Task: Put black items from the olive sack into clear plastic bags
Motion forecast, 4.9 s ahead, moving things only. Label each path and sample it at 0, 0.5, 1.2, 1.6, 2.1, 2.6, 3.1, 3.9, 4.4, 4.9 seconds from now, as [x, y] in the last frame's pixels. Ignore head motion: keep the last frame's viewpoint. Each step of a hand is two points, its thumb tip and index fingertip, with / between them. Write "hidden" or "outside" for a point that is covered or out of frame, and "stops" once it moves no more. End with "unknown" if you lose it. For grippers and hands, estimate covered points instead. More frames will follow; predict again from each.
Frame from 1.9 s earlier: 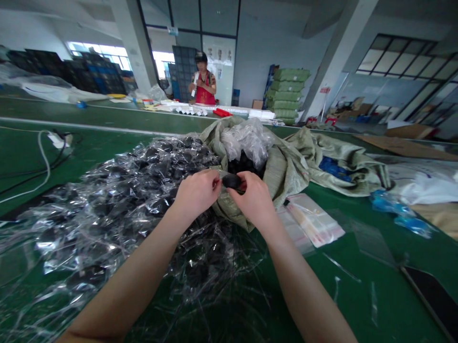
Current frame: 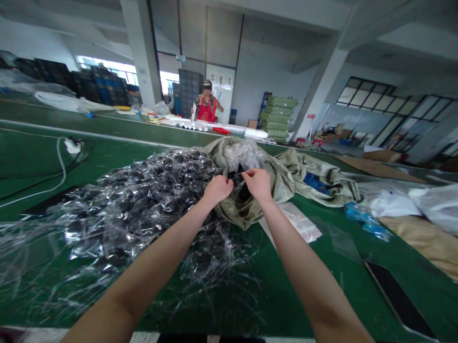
black oval item: [238, 183] [239, 193] [238, 195] [239, 196] [239, 200] [237, 211] [232, 208] [234, 209] [239, 223] [246, 225]
clear plastic bag: [238, 184] [240, 190] [239, 191] [240, 190] [242, 194] [239, 202] [241, 198] [240, 198] [240, 212] [244, 214]
left hand: [230, 182]/[229, 189] [230, 187]/[230, 194] [229, 183]/[231, 186] [230, 186]/[230, 189] [231, 189]/[236, 188] [233, 203]/[235, 199] [230, 195]/[228, 196] [228, 197]/[227, 199] [232, 205]/[230, 206] unknown
right hand: [245, 173]/[243, 175] [246, 175]/[245, 178] [249, 181]/[247, 184] [249, 180]/[248, 182] [249, 179]/[249, 182] [244, 184]/[244, 186] [256, 186]/[256, 193] [250, 205]/[249, 207] [251, 211]/[252, 214] [254, 212]/[254, 216]

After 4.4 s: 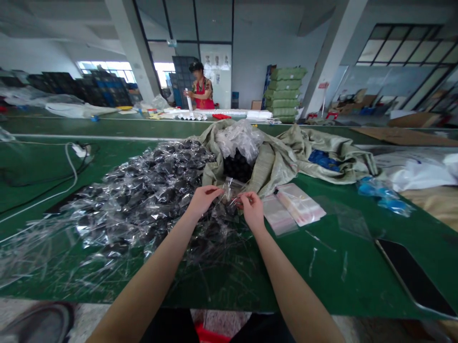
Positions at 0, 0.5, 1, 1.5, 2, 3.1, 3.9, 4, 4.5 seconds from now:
black oval item: [230, 208] [238, 209] [234, 210] [234, 212] [240, 210] [238, 185] [241, 181] [242, 180] [243, 176]
clear plastic bag: [231, 196] [236, 198] [233, 206] [233, 206] [241, 207] [238, 181] [240, 172] [241, 171] [242, 165]
right hand: [242, 194]/[243, 198] [246, 196]/[247, 199] [246, 199]/[245, 202] [244, 196]/[241, 199] [247, 195]/[243, 193] [242, 172]/[238, 173] [258, 157]/[255, 158] [258, 157]/[255, 158] [262, 156]/[260, 157]

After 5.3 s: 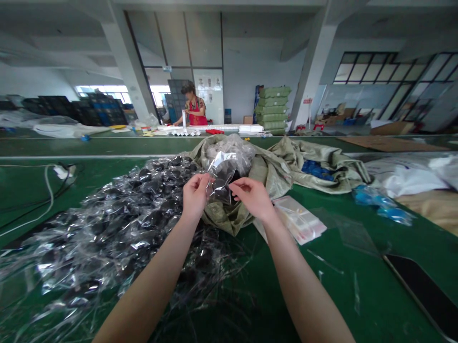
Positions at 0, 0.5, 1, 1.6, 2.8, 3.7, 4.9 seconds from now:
clear plastic bag: [223, 176] [223, 181] [222, 182] [228, 179] [226, 184] [225, 192] [227, 181]
left hand: [209, 174]/[212, 182] [209, 175]/[212, 183] [211, 176]/[214, 184] [218, 180]/[219, 183] [215, 181]/[214, 178] [214, 185]/[213, 184] [218, 180]/[216, 186]
right hand: [230, 185]/[231, 188] [232, 188]/[231, 190] [233, 179]/[233, 181] [241, 178]/[242, 181] [239, 180]/[242, 177] [242, 182]/[240, 182] [247, 176]/[241, 171]

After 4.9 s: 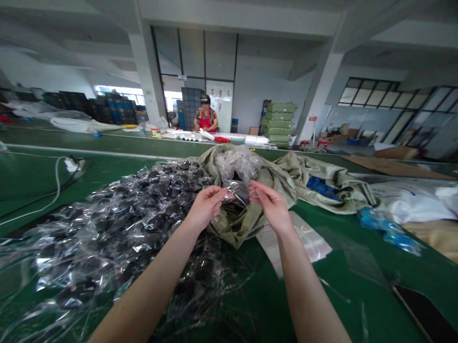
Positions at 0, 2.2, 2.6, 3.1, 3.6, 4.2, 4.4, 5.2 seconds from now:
clear plastic bag: hidden hidden hidden [270, 240] [275, 236] [245, 231] [240, 230] [230, 208]
right hand: [258, 189]/[252, 184] [274, 207]/[277, 211] [265, 251]/[272, 244] [274, 249]/[271, 249] [280, 237]/[282, 241] [256, 231]/[261, 218] [251, 226]/[254, 214] [236, 226]/[234, 219]

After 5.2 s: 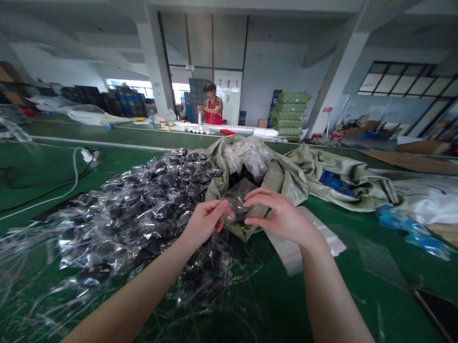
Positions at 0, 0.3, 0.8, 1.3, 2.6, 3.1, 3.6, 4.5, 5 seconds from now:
clear plastic bag: [240, 199] [245, 191] [244, 193] [240, 194] [240, 189] [236, 184] [231, 193] stops
left hand: [229, 202]/[231, 215] [235, 196]/[233, 208] [242, 195]/[237, 202] [231, 191]/[224, 203] [233, 190]/[222, 202] [228, 187]/[220, 200] [224, 186]/[218, 196] stops
right hand: [246, 217]/[244, 210] [240, 209]/[245, 199] [253, 192]/[251, 198] [252, 192]/[252, 201] [247, 192]/[249, 201] [248, 192]/[249, 200] [243, 204]/[239, 203] [235, 196]/[241, 184] [239, 202]/[235, 188]

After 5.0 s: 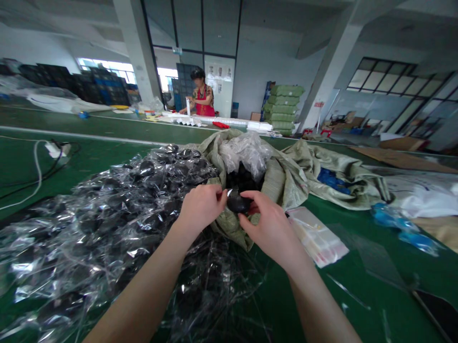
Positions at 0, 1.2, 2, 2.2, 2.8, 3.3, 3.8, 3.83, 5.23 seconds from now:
clear plastic bag: [231, 199] [233, 201] [234, 201] [234, 201] [235, 194] [235, 191] [239, 187] [240, 187] [244, 192]
black oval item: [239, 203] [239, 204] [237, 207] [239, 207] [241, 201] [243, 201] [247, 194] stops
left hand: [227, 191]/[220, 201] [232, 193]/[227, 204] [234, 194]/[227, 206] [234, 195]/[228, 206] [234, 193]/[227, 204] [233, 196]/[226, 204] [232, 197]/[226, 201] [232, 198]/[225, 202] [237, 196]/[236, 211]
right hand: [246, 214]/[240, 197] [241, 213]/[241, 201] [238, 215]/[236, 206] [239, 215]/[235, 203] [244, 209]/[237, 196] [241, 207]/[238, 194] [244, 198]/[250, 190] stops

